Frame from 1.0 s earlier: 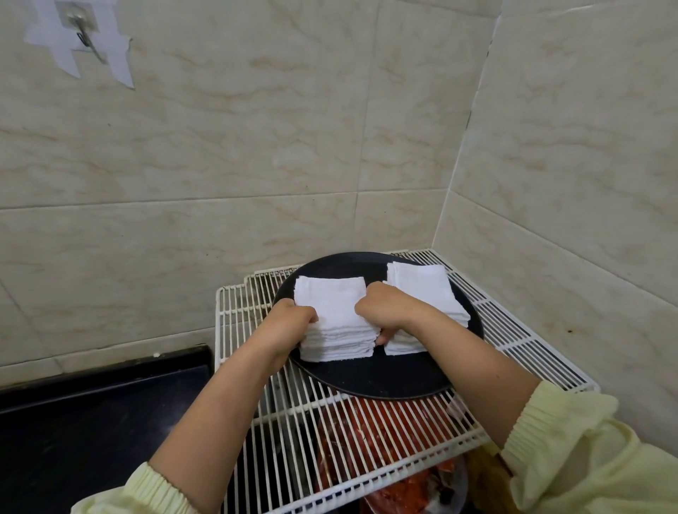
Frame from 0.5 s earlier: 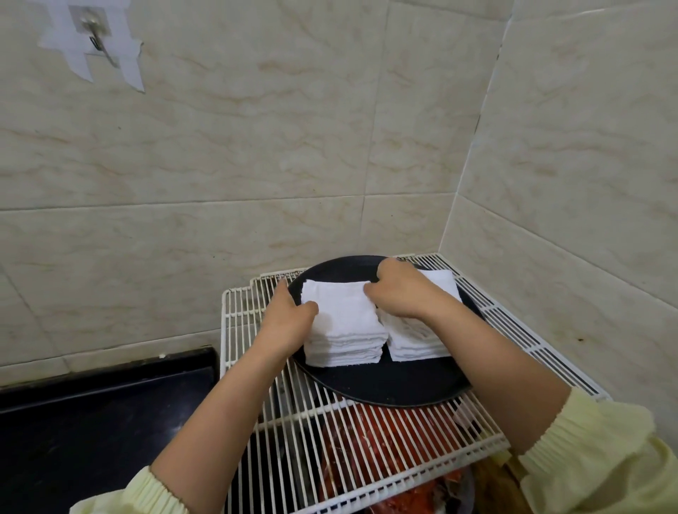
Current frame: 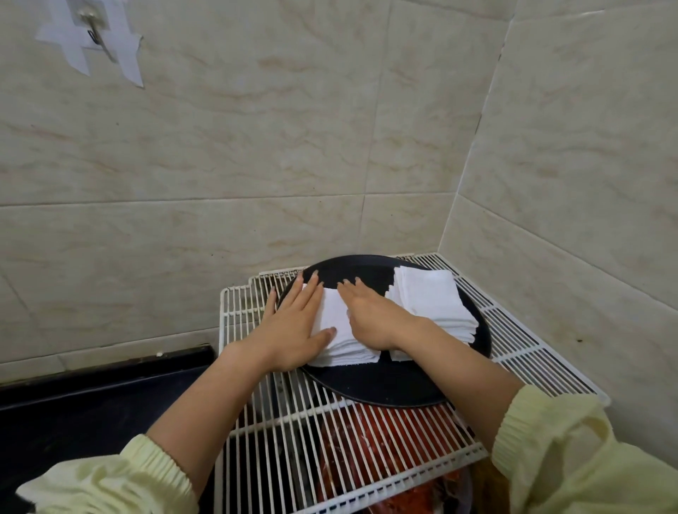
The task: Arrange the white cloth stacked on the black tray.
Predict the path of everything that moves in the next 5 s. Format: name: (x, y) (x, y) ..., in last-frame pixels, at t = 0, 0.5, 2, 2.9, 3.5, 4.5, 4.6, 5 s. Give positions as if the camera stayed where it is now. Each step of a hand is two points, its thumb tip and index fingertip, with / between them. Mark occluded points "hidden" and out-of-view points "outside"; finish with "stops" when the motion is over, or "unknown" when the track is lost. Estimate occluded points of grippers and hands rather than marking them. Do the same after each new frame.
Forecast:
stack of folded white cloths: (430, 308) (430, 308) (466, 320) (478, 320) (467, 318) (454, 317) stops
left hand: (334, 323)/(322, 276) (359, 287)/(351, 257) (426, 293)/(408, 293) (424, 301)/(391, 274) (421, 328)/(408, 297) (408, 306)/(398, 277) (407, 308)/(402, 278) (417, 292)/(403, 259)
right hand: (354, 312)/(341, 278) (397, 264)/(380, 248) (440, 286)/(439, 303) (469, 309)/(471, 320) (460, 304)/(458, 312) (444, 301)/(437, 307) (450, 295)/(440, 303) (434, 275)/(422, 263)

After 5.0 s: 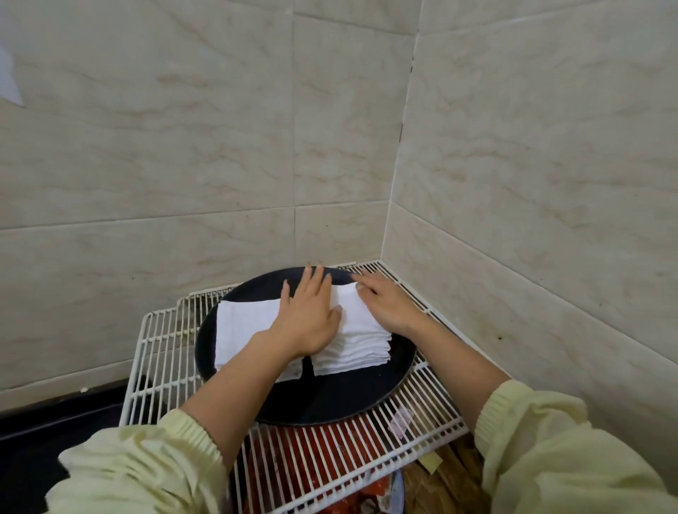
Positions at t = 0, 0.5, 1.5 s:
left hand: (338, 302)/(326, 269) (344, 320)/(337, 279) (364, 333)/(357, 331)
right hand: (358, 283)/(350, 272) (385, 291)/(380, 292) (385, 329)/(385, 338)

